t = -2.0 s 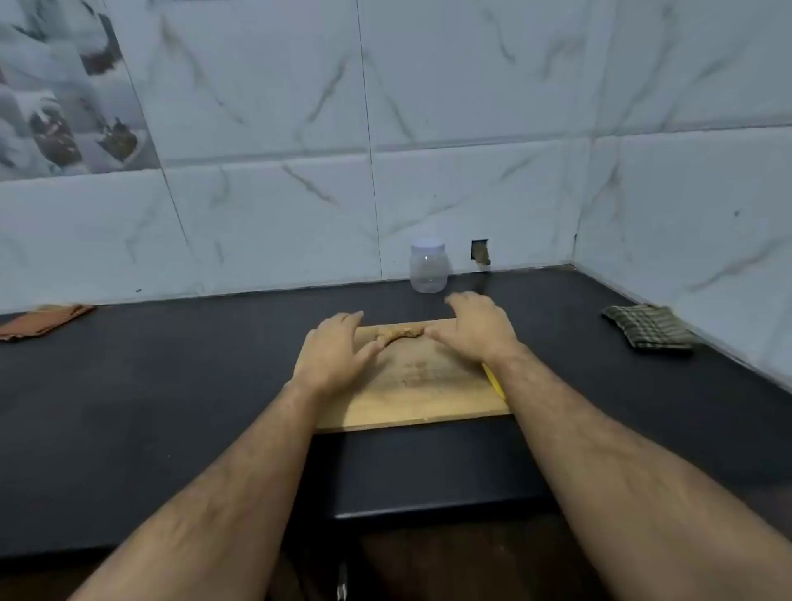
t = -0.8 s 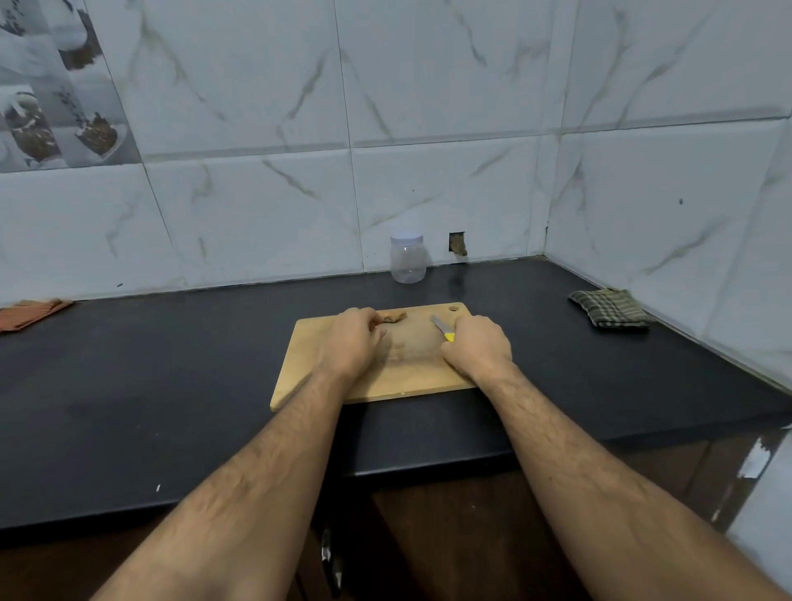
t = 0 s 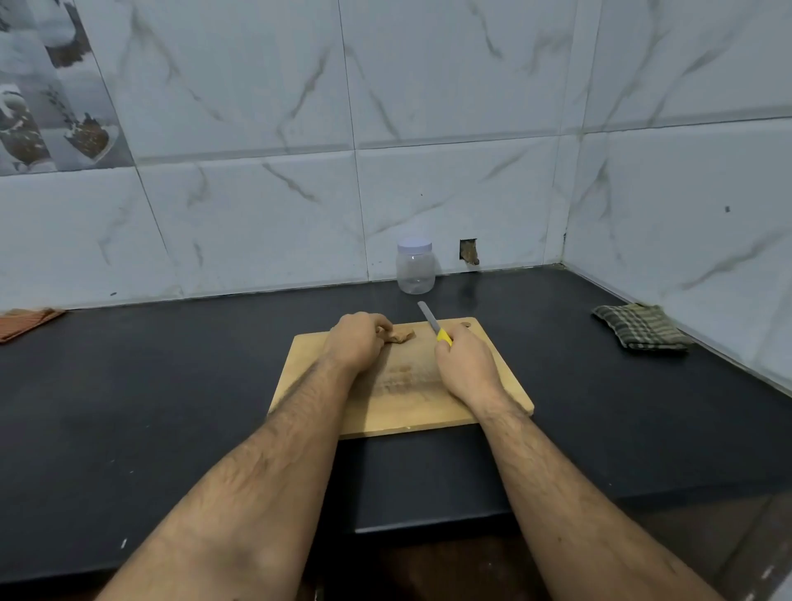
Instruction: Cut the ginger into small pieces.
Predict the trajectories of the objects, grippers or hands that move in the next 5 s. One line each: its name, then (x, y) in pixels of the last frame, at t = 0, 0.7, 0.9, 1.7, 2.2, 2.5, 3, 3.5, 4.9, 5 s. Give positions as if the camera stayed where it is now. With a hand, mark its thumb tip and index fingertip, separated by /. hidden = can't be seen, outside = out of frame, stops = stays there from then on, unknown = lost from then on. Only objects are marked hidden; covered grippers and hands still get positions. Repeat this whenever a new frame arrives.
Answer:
yellow-handled knife: (442, 333) (436, 368) (429, 368) (424, 364) (440, 374) (438, 375) (424, 377) (435, 380) (414, 380) (413, 378)
ginger root: (396, 336) (404, 364) (404, 365) (405, 365) (406, 365) (396, 375) (396, 381) (405, 380) (397, 377) (397, 377)
left hand: (380, 334)/(391, 328) (406, 364)/(410, 354) (400, 361)/(410, 355) (399, 363)/(409, 355) (406, 360)/(410, 357) (387, 356)/(398, 356) (393, 361)/(389, 365) (400, 379)/(405, 373) (402, 383)/(395, 383) (402, 382)/(397, 382)
right hand: (446, 336)/(443, 340) (457, 379)/(449, 380) (449, 380)/(441, 381) (443, 376)/(433, 385) (464, 396)/(452, 395) (465, 414)/(442, 404) (444, 396)/(438, 410) (451, 402)/(443, 403) (434, 397)/(422, 399) (432, 397)/(421, 398)

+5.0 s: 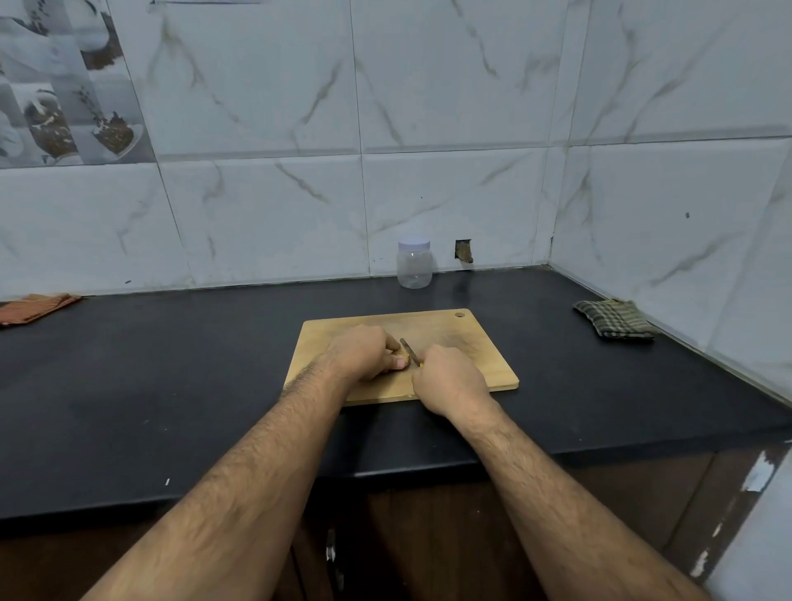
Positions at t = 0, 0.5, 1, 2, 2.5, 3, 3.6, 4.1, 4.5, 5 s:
yellow-handled knife: (413, 356) (409, 354) (414, 366) (407, 357) (408, 358) (405, 364) (410, 368) (404, 368) stops
ginger root: (398, 357) (398, 358) (400, 358) (388, 363) (386, 366) (385, 367) (387, 368) stops
left hand: (403, 360)/(398, 361) (402, 359)/(398, 357) (405, 357)/(398, 357) (390, 351)/(397, 359) (390, 348)/(396, 355) (386, 350)/(394, 356) (386, 350)/(386, 357) stops
right hand: (431, 369)/(421, 371) (426, 366)/(416, 370) (432, 381)/(423, 382) (421, 371)/(411, 373) (420, 369)/(413, 378) (420, 380)/(412, 382) (424, 385)/(415, 389) (415, 386)/(406, 393) stops

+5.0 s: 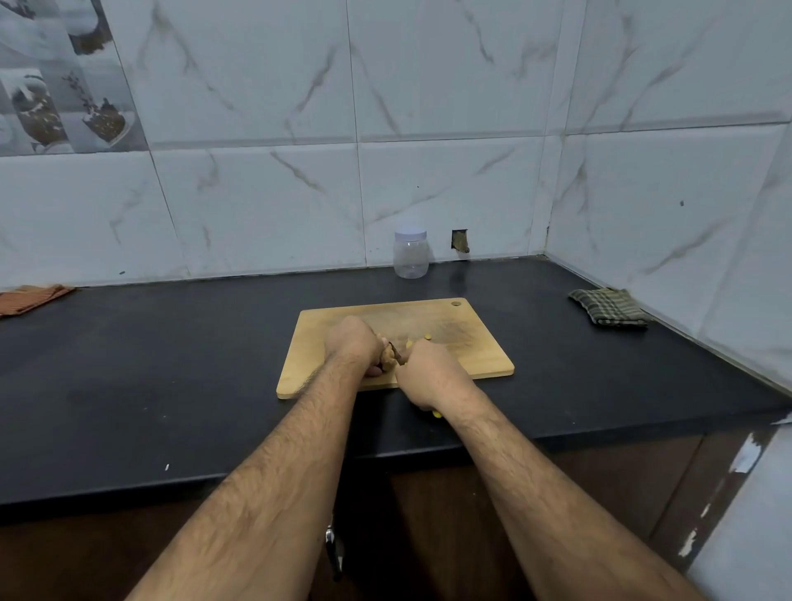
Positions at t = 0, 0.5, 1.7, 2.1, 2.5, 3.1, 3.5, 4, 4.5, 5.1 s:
yellow-handled knife: (397, 356) (403, 356) (423, 355) (414, 364) (415, 354) (433, 346) (466, 337) (467, 347) (463, 348) (422, 343)
left hand: (386, 336)/(380, 347) (385, 336)/(379, 347) (385, 335)/(382, 345) (379, 335)/(383, 351) (382, 341)/(382, 361) (386, 338)/(382, 354) (389, 336)/(389, 354) (389, 333)/(388, 352) (383, 331)/(387, 348) (360, 333)/(359, 329)
right hand: (412, 371)/(401, 377) (415, 373)/(404, 379) (439, 371)/(434, 375) (431, 376)/(423, 369) (430, 363)/(422, 358) (452, 357)/(443, 352) (483, 347)/(478, 345) (482, 358)/(476, 356) (477, 352)/(476, 362) (430, 359)/(424, 365)

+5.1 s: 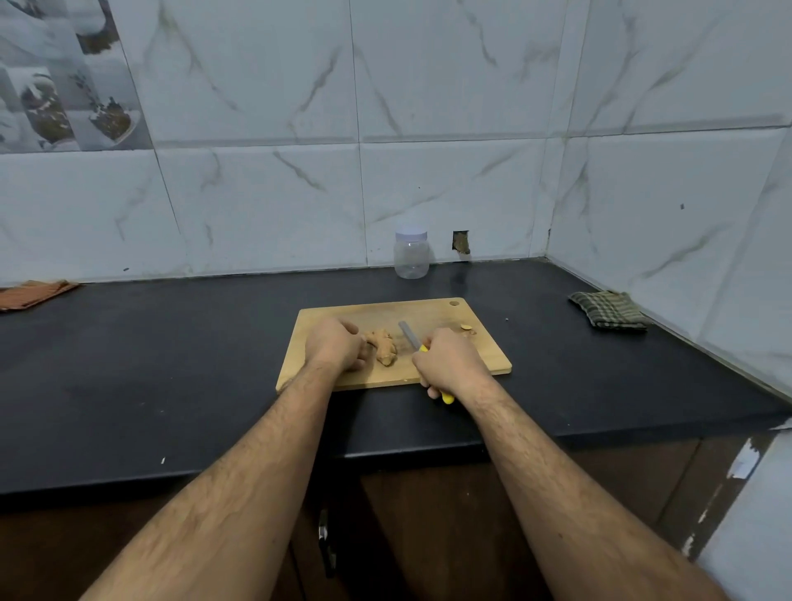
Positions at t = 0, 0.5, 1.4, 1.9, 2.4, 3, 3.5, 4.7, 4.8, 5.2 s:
yellow-handled knife: (418, 343) (414, 337) (402, 340) (388, 342) (384, 341) (386, 348) (390, 346) (454, 352) (447, 342) (462, 358)
ginger root: (382, 346) (383, 347) (388, 346) (382, 344) (379, 346) (378, 345) (363, 341) (400, 341) stops
left hand: (358, 332)/(356, 328) (372, 340)/(366, 330) (381, 344)/(374, 335) (380, 340)/(378, 338) (379, 339)/(382, 344) (376, 339)/(378, 346) (361, 335)/(359, 338) (398, 335)/(392, 334) (397, 336)/(389, 336) (398, 339)/(389, 341)
right hand: (426, 358)/(420, 365) (425, 352)/(416, 355) (416, 351)/(413, 354) (402, 361)/(399, 357) (400, 367)/(395, 366) (406, 380)/(402, 374) (407, 366)/(404, 369) (469, 348)/(460, 366) (460, 352)/(458, 369) (478, 357)/(472, 376)

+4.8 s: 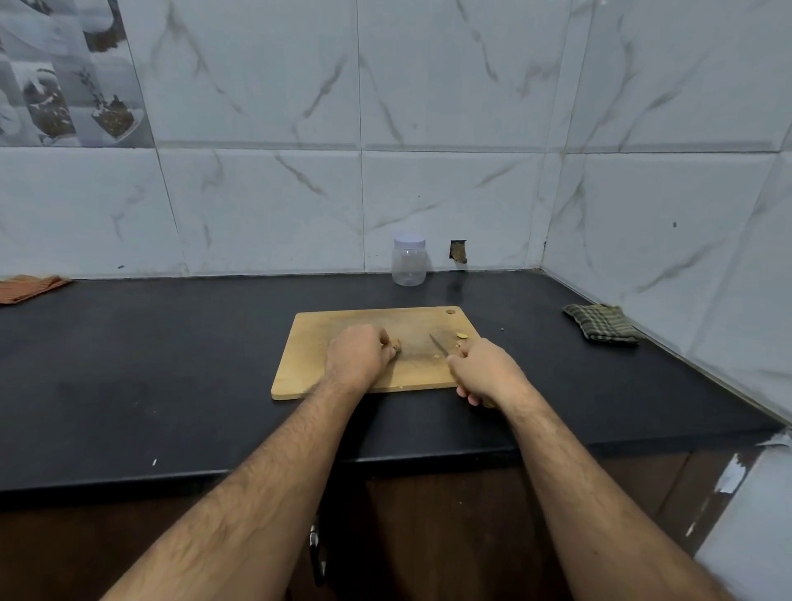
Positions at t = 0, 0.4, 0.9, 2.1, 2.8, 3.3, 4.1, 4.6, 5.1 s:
yellow-handled knife: (444, 351) (459, 367) (442, 356) (396, 346) (389, 344) (404, 368) (408, 350) (393, 345) (392, 345)
left hand: (394, 343)/(386, 343) (395, 346)/(386, 347) (380, 338)/(379, 339) (390, 354)/(386, 352) (382, 356)/(388, 351) (389, 353)/(384, 344) (390, 354)/(383, 359) stops
right hand: (457, 361)/(454, 377) (474, 366)/(467, 385) (450, 373)/(455, 379) (415, 363)/(409, 365) (402, 370)/(399, 368) (421, 398)/(420, 396) (429, 376)/(423, 375) (410, 365)/(407, 370) (404, 361)/(406, 365)

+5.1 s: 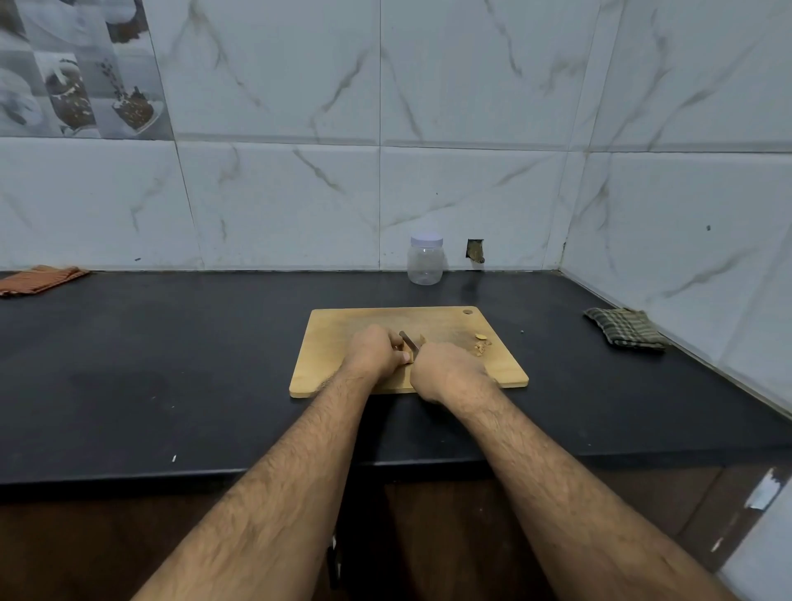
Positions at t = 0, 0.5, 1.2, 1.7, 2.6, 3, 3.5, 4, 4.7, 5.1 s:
yellow-handled knife: (412, 346) (408, 346) (424, 372) (426, 351) (408, 348) (407, 348) (416, 367) (427, 375) (409, 351) (409, 350)
left hand: (406, 355)/(405, 355) (403, 356)/(405, 355) (407, 353)/(403, 349) (405, 354)/(402, 349) (406, 357)/(406, 355) (406, 357)/(406, 358) (407, 355)/(403, 341) (408, 355)/(400, 339) (406, 356)/(406, 351) (406, 359)/(408, 349)
right hand: (425, 362)/(425, 367) (425, 376)/(422, 372) (438, 402)/(438, 403) (441, 379)/(438, 380) (427, 377)/(422, 372) (427, 378)/(421, 372) (430, 397)/(428, 398) (443, 401)/(441, 403) (426, 372)/(420, 373) (422, 371)/(421, 371)

